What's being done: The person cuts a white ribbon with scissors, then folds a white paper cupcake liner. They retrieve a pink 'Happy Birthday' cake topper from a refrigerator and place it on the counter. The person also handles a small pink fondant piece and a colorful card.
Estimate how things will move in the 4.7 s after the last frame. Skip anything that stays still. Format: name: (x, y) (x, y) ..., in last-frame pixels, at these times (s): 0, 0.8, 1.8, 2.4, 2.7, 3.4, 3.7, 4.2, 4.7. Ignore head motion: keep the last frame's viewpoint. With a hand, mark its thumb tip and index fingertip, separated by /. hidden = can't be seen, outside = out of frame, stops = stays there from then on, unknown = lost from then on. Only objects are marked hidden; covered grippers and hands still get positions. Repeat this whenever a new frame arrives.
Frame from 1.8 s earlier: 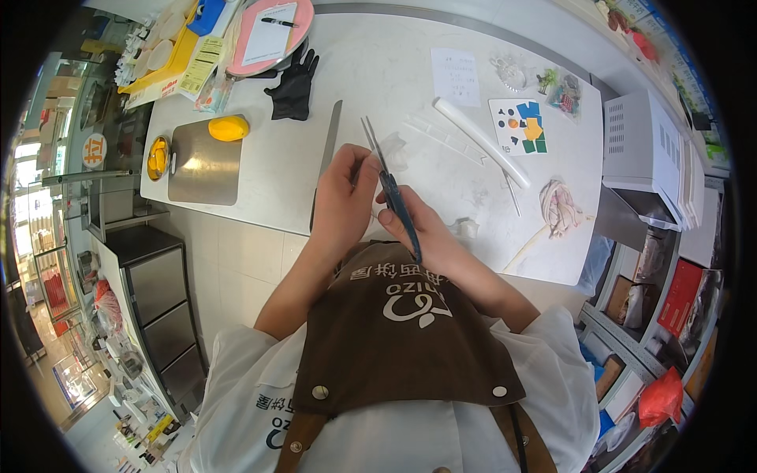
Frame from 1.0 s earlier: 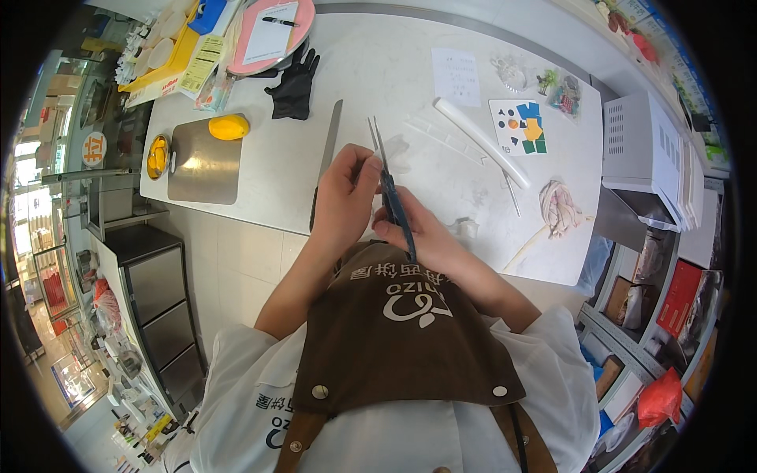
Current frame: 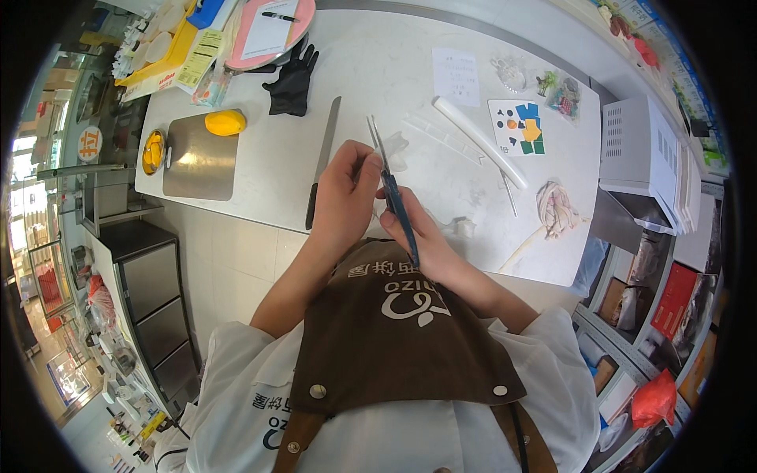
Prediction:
sheer white ribbon bow: (380, 163) (380, 165) (377, 209) stops

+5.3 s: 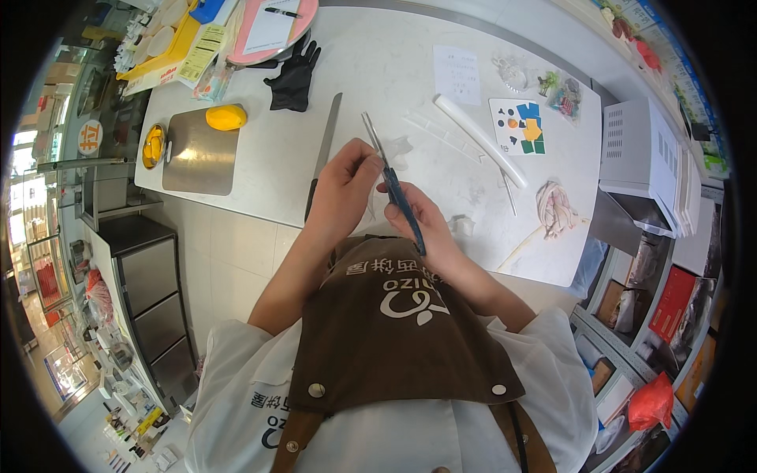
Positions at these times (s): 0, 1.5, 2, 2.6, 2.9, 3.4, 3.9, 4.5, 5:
blue-handled scissors: (390, 180) (387, 184) (388, 182) (388, 183) (387, 184) (378, 192) (358, 198) (362, 192) (367, 193)
sheer white ribbon bow: (374, 209) (371, 208) (371, 209) (372, 211) (370, 212) (363, 222) (344, 229) (348, 221) (352, 220)
left hand: (375, 160)/(373, 169) (369, 155)/(369, 164) (372, 159)/(371, 168) (373, 161)/(372, 170) (372, 164)/(369, 174) (362, 175)/(360, 185) (341, 183)/(341, 192) (344, 178)/(345, 186) (352, 180)/(352, 189)
right hand: (385, 209)/(380, 193) (385, 211)/(377, 201) (383, 211)/(376, 200) (383, 211)/(377, 199) (381, 212)/(376, 198) (373, 221)/(369, 208) (354, 226)/(351, 215) (357, 220)/(355, 209) (362, 222)/(360, 210)

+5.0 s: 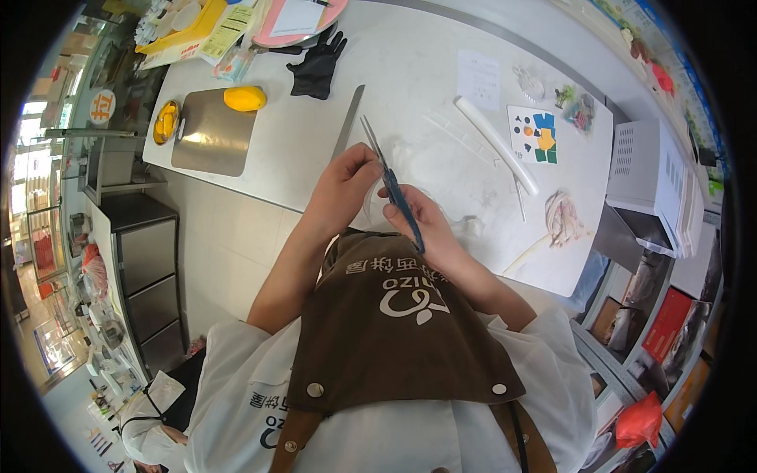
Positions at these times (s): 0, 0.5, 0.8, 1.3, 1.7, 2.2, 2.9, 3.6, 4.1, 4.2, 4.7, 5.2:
sheer white ribbon bow: (373, 206) (372, 206) (367, 209) (364, 210) (359, 210) (363, 212) (365, 211) (362, 214) (362, 215) (362, 215) (357, 219) (360, 220)
right hand: (384, 208)/(381, 197) (385, 209)/(380, 198) (391, 210)/(379, 197) (389, 215)/(381, 203) (389, 235)/(377, 210) (386, 226)/(376, 205) (386, 218)/(380, 203) (389, 221)/(382, 206) (387, 223)/(385, 210) (388, 220)/(385, 208) (396, 224)/(384, 210) (391, 229)/(383, 210)

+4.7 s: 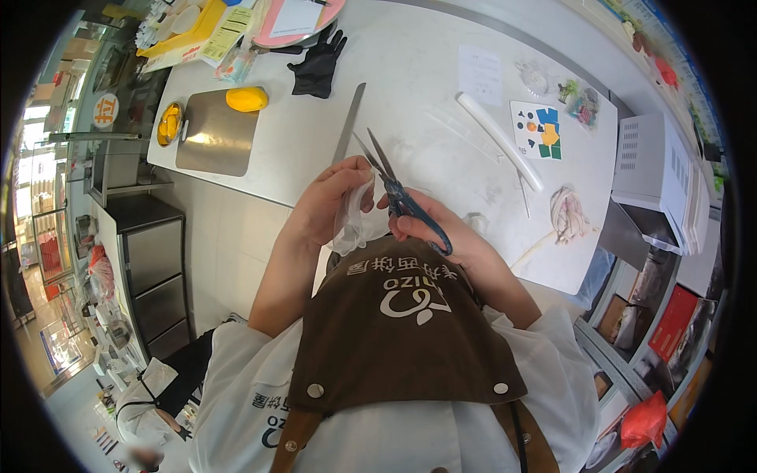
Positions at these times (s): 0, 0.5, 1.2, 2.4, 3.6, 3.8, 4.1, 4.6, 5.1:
blue-handled scissors: (394, 190) (394, 191) (401, 181) (308, 189) (302, 168) (300, 168) (330, 139) (337, 146) (320, 131)
sheer white ribbon bow: (356, 218) (358, 218) (360, 218) (268, 207) (272, 197) (272, 201) (272, 205) (230, 191) (202, 172)
left hand: (363, 171)/(364, 181) (369, 175)/(374, 183) (363, 171)/(362, 182) (265, 162)/(268, 172) (267, 151)/(266, 163) (270, 152)/(268, 166) (261, 159)/(261, 173) (205, 152)/(221, 155) (183, 146)/(192, 142)
right hand: (395, 221)/(383, 207) (390, 226)/(382, 207) (393, 215)/(389, 202) (319, 220)/(306, 209) (306, 201)/(301, 188) (301, 202)/(300, 188) (318, 176)/(323, 167) (350, 159)/(352, 139) (273, 159)/(271, 130)

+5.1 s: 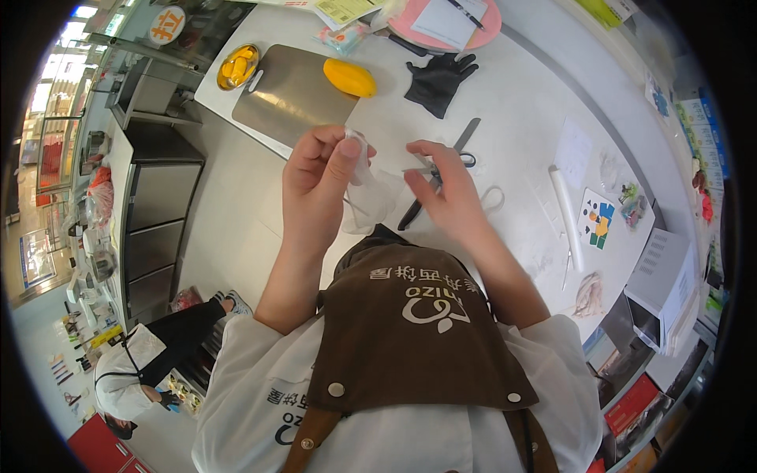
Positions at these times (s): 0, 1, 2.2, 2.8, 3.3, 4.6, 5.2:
sheer white ribbon bow: (364, 187) (373, 118) (403, 155) (405, 149) (415, 171) (402, 121) (501, 177)
left hand: (346, 140)/(355, 137) (324, 90)/(330, 84) (361, 108)/(382, 101) (370, 99)/(391, 96) (404, 163)/(413, 161) (395, 97)/(406, 103) (513, 150)/(516, 159)
right hand: (411, 183)/(418, 150) (424, 142)/(414, 157) (430, 166)/(429, 173) (426, 166)/(417, 176) (431, 138)/(411, 151) (430, 155)/(426, 156) (491, 292)/(489, 288)

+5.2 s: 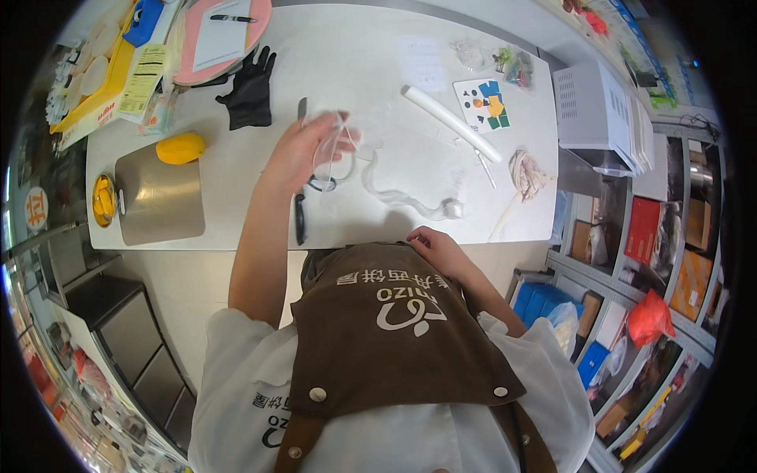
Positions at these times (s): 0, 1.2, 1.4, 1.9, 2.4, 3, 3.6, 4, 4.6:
sheer white ribbon bow: (332, 144) (394, 62) stops
roll of sheer white ribbon: (452, 209) (505, 179) (518, 177) (502, 210) (554, 188) (535, 194) (538, 201) (516, 199) (493, 220)
left hand: (326, 112)/(342, 114) (376, 211)/(370, 203) (393, 202)/(386, 175) (496, 208)/(489, 193) (483, 233)/(470, 243) (509, 227)/(503, 178) (537, 229)/(553, 184) (516, 226)/(533, 182) (485, 243)/(515, 202)
right hand: (415, 242)/(413, 239) (504, 187)/(503, 162) (516, 192)/(518, 157) (511, 231)/(507, 192) (561, 197)/(544, 158) (560, 202)/(518, 153) (537, 223)/(541, 155) (523, 206)/(536, 155) (516, 220)/(508, 218)

